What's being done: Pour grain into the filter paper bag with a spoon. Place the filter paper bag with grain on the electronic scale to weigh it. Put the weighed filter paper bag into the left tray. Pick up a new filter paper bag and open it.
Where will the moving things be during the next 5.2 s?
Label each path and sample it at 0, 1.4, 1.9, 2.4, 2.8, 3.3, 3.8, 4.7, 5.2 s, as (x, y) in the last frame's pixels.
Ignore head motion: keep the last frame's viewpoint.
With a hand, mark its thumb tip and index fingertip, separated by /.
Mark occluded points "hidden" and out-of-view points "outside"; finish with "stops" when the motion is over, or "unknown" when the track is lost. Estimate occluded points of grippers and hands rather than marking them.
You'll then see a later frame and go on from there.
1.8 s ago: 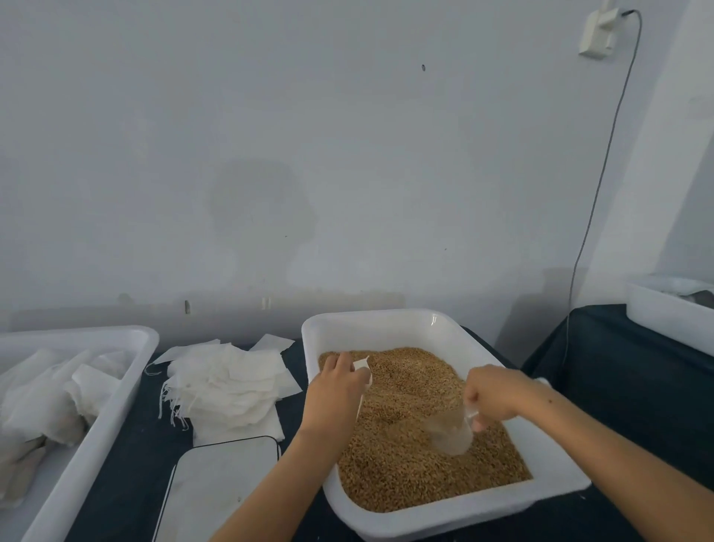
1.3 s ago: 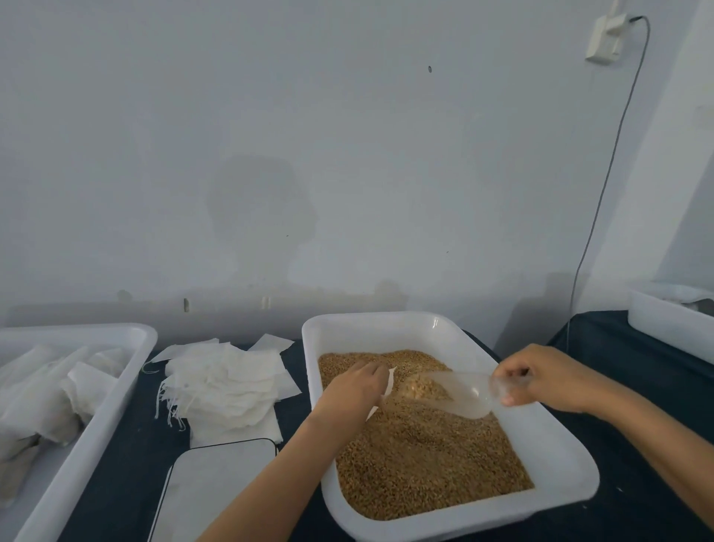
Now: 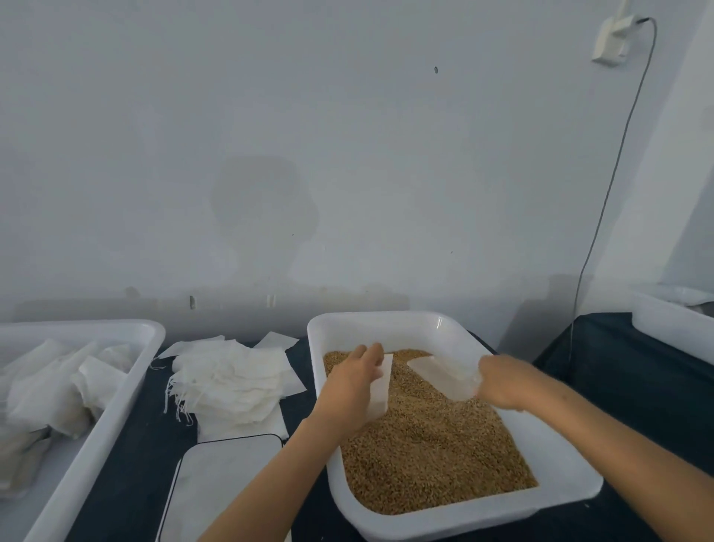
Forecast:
clear plastic scoop: (457, 382) (435, 414) (435, 414) (435, 414) (435, 414) (435, 414) (435, 414) (452, 394) (453, 437)
white filter paper bag: (379, 387) (233, 453) (233, 461) (233, 461) (235, 459) (231, 474) (305, 399) (398, 433) (367, 391)
left hand: (371, 369)/(377, 365) (215, 439)/(198, 434) (158, 446)/(154, 436) (151, 459)/(152, 445) (179, 432)/(201, 414) (243, 430)/(227, 435) (308, 371)/(298, 372) (397, 417)/(401, 406) (367, 365)/(370, 364)
right hand: (483, 384)/(483, 386) (236, 439)/(246, 435) (283, 428)/(286, 410) (287, 429)/(287, 415) (271, 423)/(269, 409) (242, 424)/(237, 427) (324, 329)/(320, 336) (478, 395)/(476, 395) (474, 422)/(460, 412)

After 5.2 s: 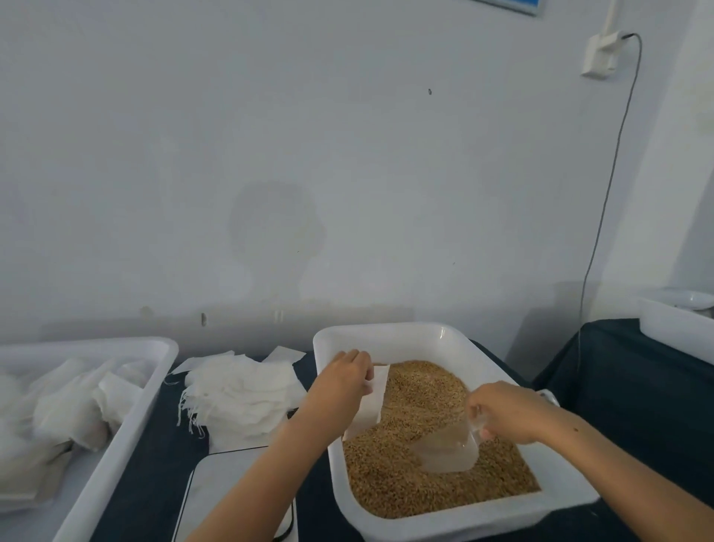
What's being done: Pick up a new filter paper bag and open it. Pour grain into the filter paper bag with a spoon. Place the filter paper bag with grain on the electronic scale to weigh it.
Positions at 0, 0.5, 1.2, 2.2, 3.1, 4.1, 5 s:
clear plastic scoop: (455, 445) (463, 393) (425, 358) (407, 418) stops
white filter paper bag: (369, 400) (384, 409) (379, 407) (240, 452) (249, 476) (242, 479) outside
left hand: (369, 375)/(372, 374) (389, 400)/(385, 399) (385, 394)/(378, 392) (228, 408)/(220, 421) (182, 439)/(185, 433) (254, 454)/(232, 431) outside
right hand: (475, 429)/(461, 420) (493, 385)/(483, 385) (466, 326)/(433, 330) (401, 387)/(397, 379) (292, 434)/(284, 418) (247, 447)/(250, 429) outside

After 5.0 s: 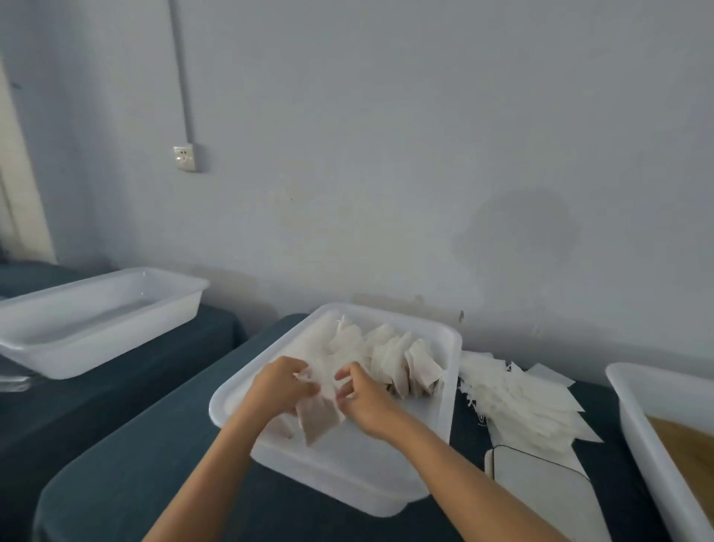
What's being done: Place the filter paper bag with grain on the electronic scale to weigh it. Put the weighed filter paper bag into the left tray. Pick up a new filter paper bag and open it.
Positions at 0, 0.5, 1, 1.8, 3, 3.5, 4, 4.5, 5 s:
white filter paper bag: (317, 407) (289, 424) (275, 416) (275, 416) hidden hidden hidden hidden hidden
white filter paper bag: hidden hidden hidden (532, 388) outside outside outside outside outside
left hand: (315, 385)/(308, 386) (267, 388)/(280, 383) (419, 365)/(425, 356) (468, 369)/(470, 361) outside outside outside outside outside
right hand: (341, 395)/(335, 377) (312, 441)/(295, 420) (541, 367)/(534, 373) (521, 386)/(534, 391) outside outside outside outside outside

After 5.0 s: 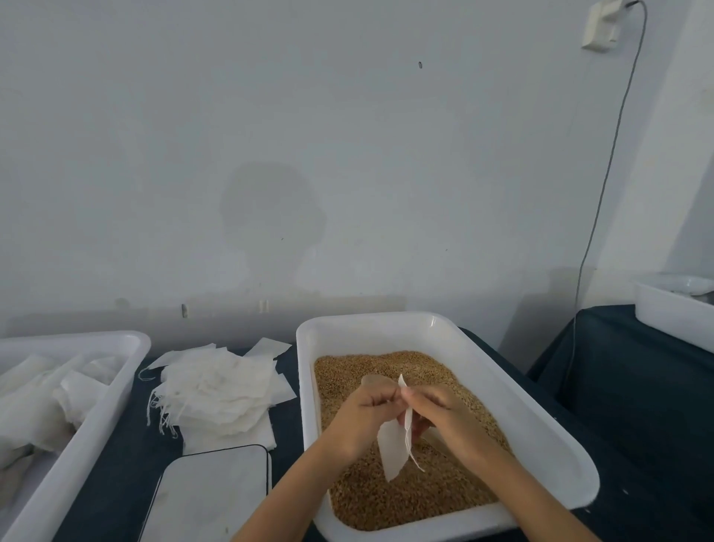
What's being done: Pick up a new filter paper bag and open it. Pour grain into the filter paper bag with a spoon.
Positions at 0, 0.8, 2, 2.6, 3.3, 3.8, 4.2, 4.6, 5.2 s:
clear plastic scoop: (431, 436) hidden (441, 403) (406, 437) (452, 373) (432, 354) (450, 395) (413, 438) (436, 361)
white filter paper bag: (396, 436) (409, 418) (357, 375) (354, 376) (391, 399) (384, 404) (364, 390) (362, 387) (370, 400)
left hand: (405, 398)/(405, 422) (421, 414)/(416, 402) (357, 364)/(362, 358) (343, 372)/(358, 364) (396, 398)/(393, 391) (397, 398)/(388, 386) (356, 365)/(358, 365) (358, 363)/(355, 368) (376, 388)/(370, 384)
right hand: (399, 389)/(394, 423) (403, 396)/(411, 426) (472, 392)/(462, 392) (434, 451)/(430, 438) (477, 369)/(470, 361) (469, 322)/(445, 326) (484, 385)/(475, 382) (433, 443)/(429, 432) (467, 363)/(459, 351)

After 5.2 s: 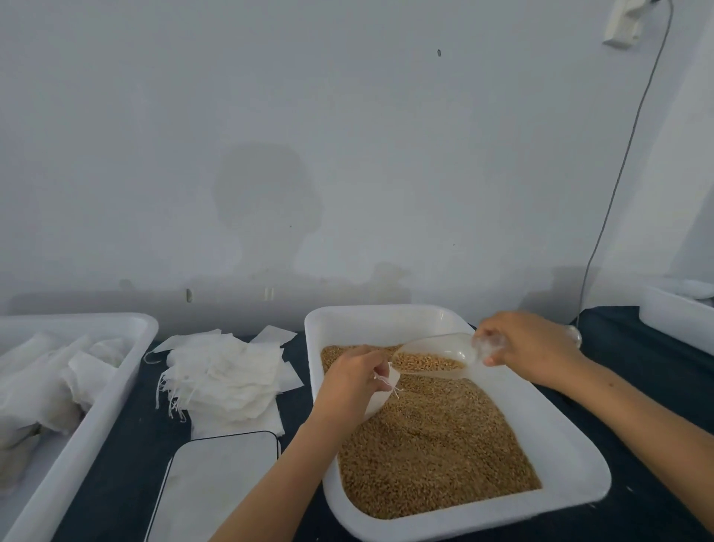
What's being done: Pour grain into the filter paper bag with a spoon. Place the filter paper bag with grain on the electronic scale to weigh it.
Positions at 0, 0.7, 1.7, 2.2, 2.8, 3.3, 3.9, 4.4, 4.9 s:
clear plastic scoop: (448, 354) (442, 352) (433, 418) (435, 430) stops
white filter paper bag: (383, 390) (381, 394) (372, 367) (386, 368) (433, 395) (433, 399) (436, 396) (405, 416) (346, 374)
left hand: (389, 379)/(383, 375) (390, 378)/(383, 375) (353, 333)/(352, 345) (366, 331)/(364, 341) (409, 398)/(410, 399) (409, 390)/(409, 395) (413, 375)/(414, 383) (413, 376)/(417, 365) (323, 348)/(321, 358)
right hand: (482, 358)/(474, 345) (468, 343)/(457, 327) (456, 423)/(456, 433) (373, 392)/(373, 374) (439, 401)/(446, 395) (437, 405)/(440, 397) (441, 388)/(447, 401) (407, 393)/(413, 402) (356, 348)/(350, 343)

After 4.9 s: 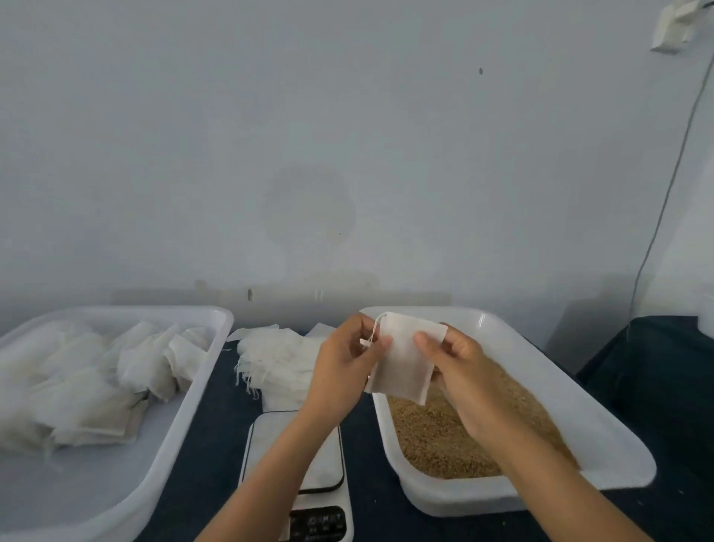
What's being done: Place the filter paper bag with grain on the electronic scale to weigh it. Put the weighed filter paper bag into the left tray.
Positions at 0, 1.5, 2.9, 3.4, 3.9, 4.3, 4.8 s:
white filter paper bag: (404, 358) (296, 426) (157, 398) outside outside outside outside
left hand: (385, 335)/(383, 342) (238, 406)/(240, 396) (153, 359)/(144, 371) outside outside (101, 383)/(84, 362) (172, 355)/(168, 342)
right hand: (413, 335)/(406, 331) (340, 392)/(337, 384) (150, 362)/(148, 344) (16, 434)/(23, 415) outside (251, 316)/(232, 317) (297, 350)/(301, 353)

